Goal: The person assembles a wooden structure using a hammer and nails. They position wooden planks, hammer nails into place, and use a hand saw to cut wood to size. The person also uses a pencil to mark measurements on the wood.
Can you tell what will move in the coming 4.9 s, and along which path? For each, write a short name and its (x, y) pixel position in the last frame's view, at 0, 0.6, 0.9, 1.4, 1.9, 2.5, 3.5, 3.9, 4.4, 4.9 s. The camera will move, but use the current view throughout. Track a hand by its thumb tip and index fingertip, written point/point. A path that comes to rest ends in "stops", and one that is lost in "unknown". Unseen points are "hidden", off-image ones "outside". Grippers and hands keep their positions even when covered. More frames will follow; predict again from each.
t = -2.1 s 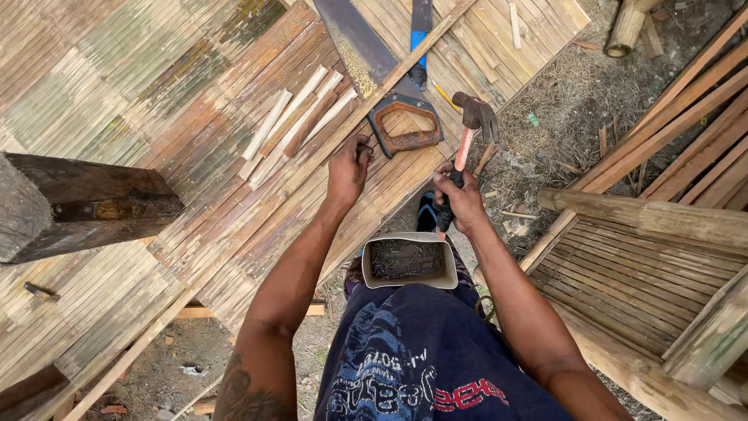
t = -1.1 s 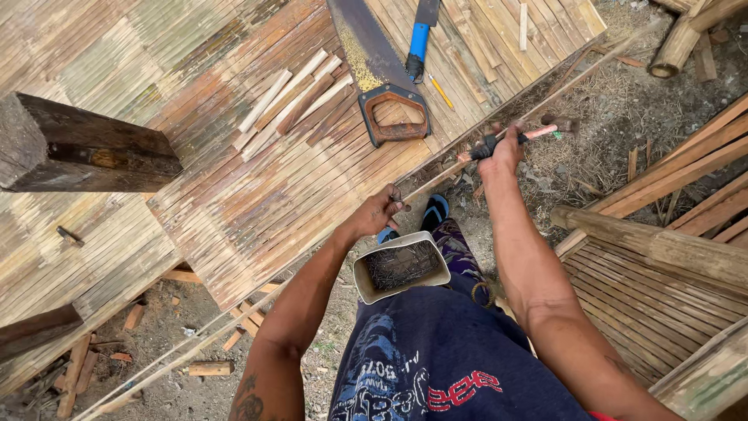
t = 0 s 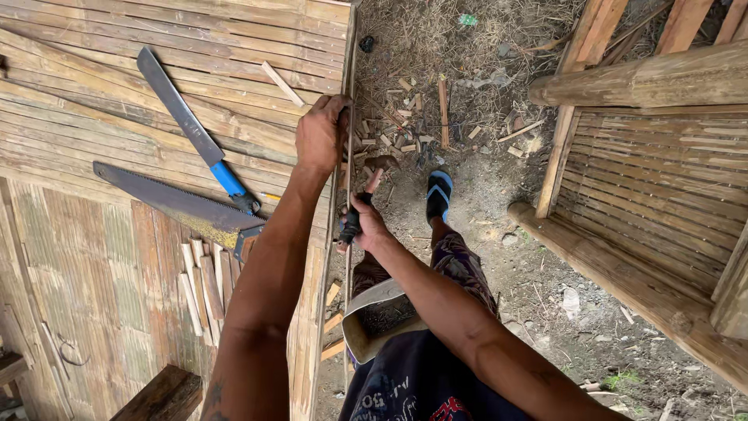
claw hammer with black grip: (367, 195) (364, 192) (360, 191) (422, 121) (418, 102) (422, 102) (392, 100) (400, 124) (424, 187) (420, 208)
long thin bamboo strips: (348, 205) (334, 195) (331, 197) (333, 193) (334, 196) (335, 195) (342, 188) (343, 199) (343, 199) (333, 236)
left hand: (343, 112)/(349, 99) (359, 16)/(355, 19) (351, 33)/(355, 29) (348, 40)/(353, 40) (351, 46)/(356, 45) (351, 46)/(355, 38) (334, 134)/(337, 101) (361, 281)/(368, 281) (365, 283)/(364, 281) (360, 189)/(362, 179)
right hand: (352, 193)/(352, 198) (341, 192)/(342, 202) (339, 192)/(339, 200) (409, 133)/(407, 129) (406, 107)/(396, 104) (417, 113)/(406, 113) (401, 110)/(388, 109) (395, 131)/(384, 138) (417, 192)/(411, 198) (414, 212)/(406, 219)

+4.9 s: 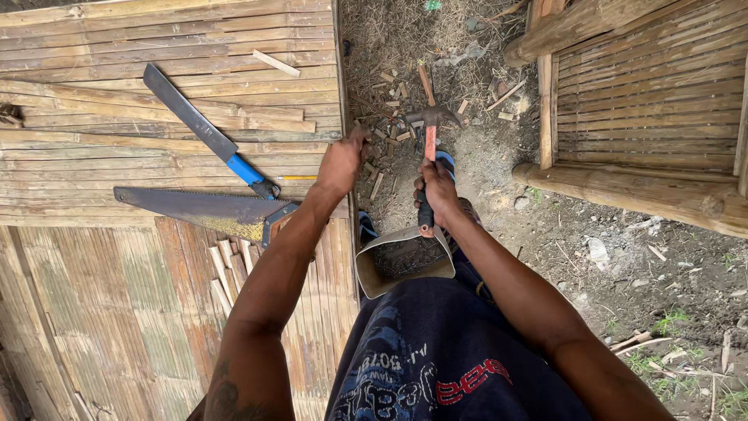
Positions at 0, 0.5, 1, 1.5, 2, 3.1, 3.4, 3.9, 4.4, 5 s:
claw hammer with black grip: (430, 157) (415, 169) (413, 166) (433, 171) (378, 181) (470, 273) (465, 279) (405, 272) (426, 264) (412, 260)
long thin bamboo strips: (352, 210) (352, 215) (352, 224) (355, 237) (357, 249) (363, 313) (362, 311) (360, 295) (363, 319) (364, 333)
left hand: (370, 146)/(370, 139) (354, 132)/(348, 134) (366, 167)/(371, 151) (369, 217)/(345, 215) (367, 232)/(356, 226) (435, 356)/(443, 348) (376, 255)/(377, 249) (361, 226)/(357, 227) (367, 280)/(372, 262) (368, 323)/(362, 301)
right hand: (426, 161)/(420, 172) (407, 176)/(400, 183) (409, 176)/(404, 182) (405, 178)/(396, 180) (393, 181)/(386, 188) (465, 278)/(459, 282) (457, 288)/(452, 286) (409, 284)/(399, 283) (419, 275)/(412, 279) (406, 276)/(399, 278)

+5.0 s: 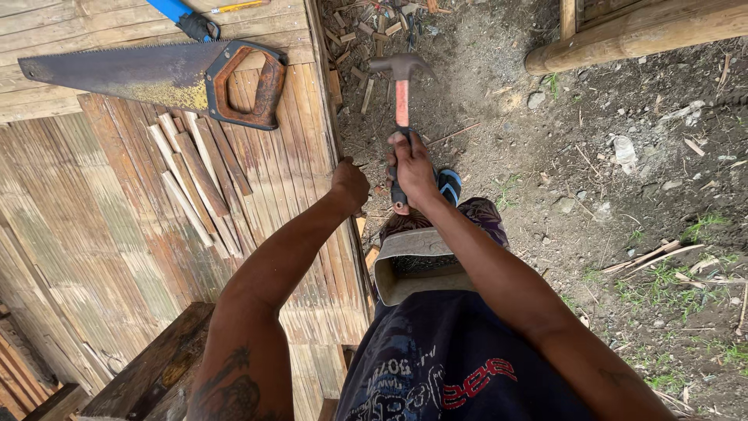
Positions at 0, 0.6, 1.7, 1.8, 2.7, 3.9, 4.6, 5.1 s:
claw hammer with black grip: (402, 120) (372, 137) (464, 222) (464, 227) (427, 244) (432, 251) (422, 253) (393, 259)
long thin bamboo strips: (353, 228) (349, 222) (367, 290) (367, 290) (361, 274) (363, 283) (362, 282) (366, 287)
left hand: (357, 218)/(349, 195) (359, 194)/(348, 191) (429, 327)/(439, 316) (426, 349)/(436, 339) (347, 217)/(348, 220) (362, 220)/(359, 216) (355, 217)/(355, 210) (379, 297)/(361, 291)
right hand: (395, 142)/(387, 147) (384, 142)/(381, 146) (458, 228)/(453, 237) (458, 233)/(454, 241) (418, 261)/(412, 263) (421, 265)/(415, 267) (408, 266)/(405, 267) (395, 273)/(391, 275)

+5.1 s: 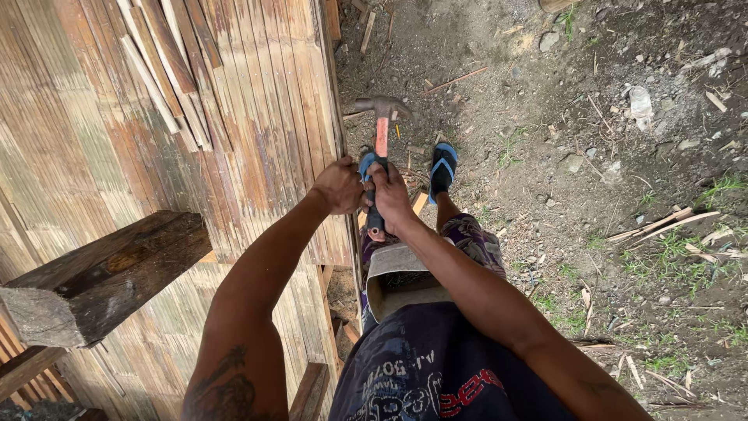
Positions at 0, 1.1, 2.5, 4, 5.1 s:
claw hammer with black grip: (381, 152) (440, 165) (450, 276) (394, 269) (402, 263)
long thin bamboo strips: (348, 187) (340, 200) (360, 251) (357, 254) (352, 249)
left hand: (363, 200)/(344, 195) (369, 223)/(370, 220) (373, 242)/(373, 233) (373, 301)/(342, 291) (370, 356)/(374, 349)
right hand: (382, 168)/(377, 173) (424, 179)/(419, 183) (437, 288)/(436, 287) (395, 289)/(390, 288) (400, 270)/(395, 279)

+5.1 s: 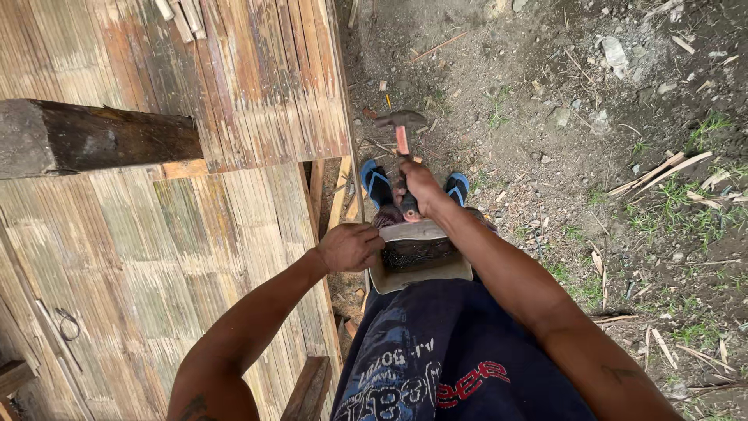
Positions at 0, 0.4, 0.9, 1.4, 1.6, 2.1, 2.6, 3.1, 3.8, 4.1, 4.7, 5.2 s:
claw hammer with black grip: (403, 152) (467, 151) (459, 132) (429, 113) (423, 115) (412, 108) (428, 103) (387, 116) (464, 98) (429, 100) outside outside
long thin bamboo strips: (348, 123) (348, 123) (348, 123) (349, 98) (349, 105) (349, 117) (350, 114) stops
left hand: (375, 252)/(379, 245) (413, 242)/(410, 239) (419, 235)/(425, 229) (361, 60)/(369, 55) (361, 62)/(370, 57) (346, 76)/(342, 80) (346, 77)/(341, 81) (328, 80)/(326, 53) (329, 85)/(328, 58) (329, 86)/(328, 57) (283, 12)/(286, 3) (303, 42)/(302, 39)
right hand: (402, 162)/(397, 172) (464, 154)/(458, 163) (456, 139)/(450, 148) (424, 125)/(420, 130) (419, 121)/(416, 129) (406, 115)/(398, 126) (406, 116)/(400, 121) (410, 111)/(403, 118) (442, 103)/(432, 107) (403, 110)/(395, 122) outside outside

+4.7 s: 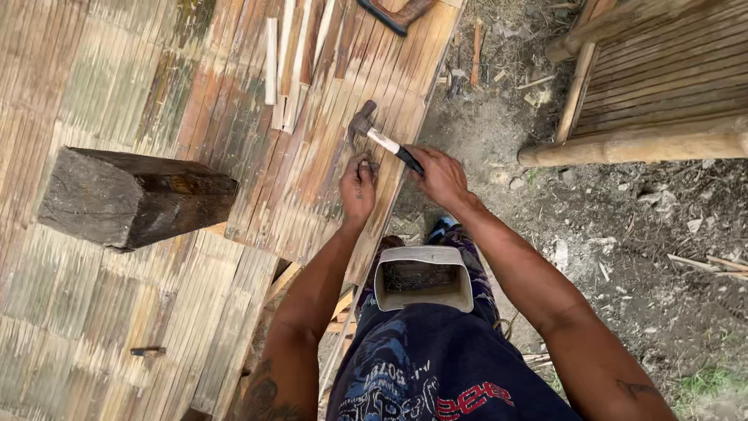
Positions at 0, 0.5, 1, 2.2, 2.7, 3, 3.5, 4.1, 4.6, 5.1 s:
hand saw: (395, 12) outside (338, 232) (351, 316) (351, 313) (368, 323) (383, 321) (399, 329) (401, 327) (376, 322)
long thin bamboo strips: (376, 248) (376, 248) (378, 241) (362, 281) (362, 269) (360, 271) (362, 274) (357, 276) (335, 345) (360, 396)
left hand: (366, 166)/(370, 157) (371, 197)/(369, 189) (359, 247)/(357, 240) (363, 286)/(366, 287) (362, 286)/(356, 286) (363, 291)/(358, 290) (361, 290)/(356, 285) (349, 292)/(349, 281) (355, 294)/(352, 278) (396, 313)/(393, 295)
right hand: (410, 173)/(407, 147) (409, 42)/(395, 9) (401, 247)/(397, 231) (422, 314)/(421, 311) (425, 321)/(421, 317) (450, 338)/(443, 331) (471, 339)/(464, 331) (478, 347)/(466, 333) (486, 348)/(469, 332) (461, 322)/(459, 314)

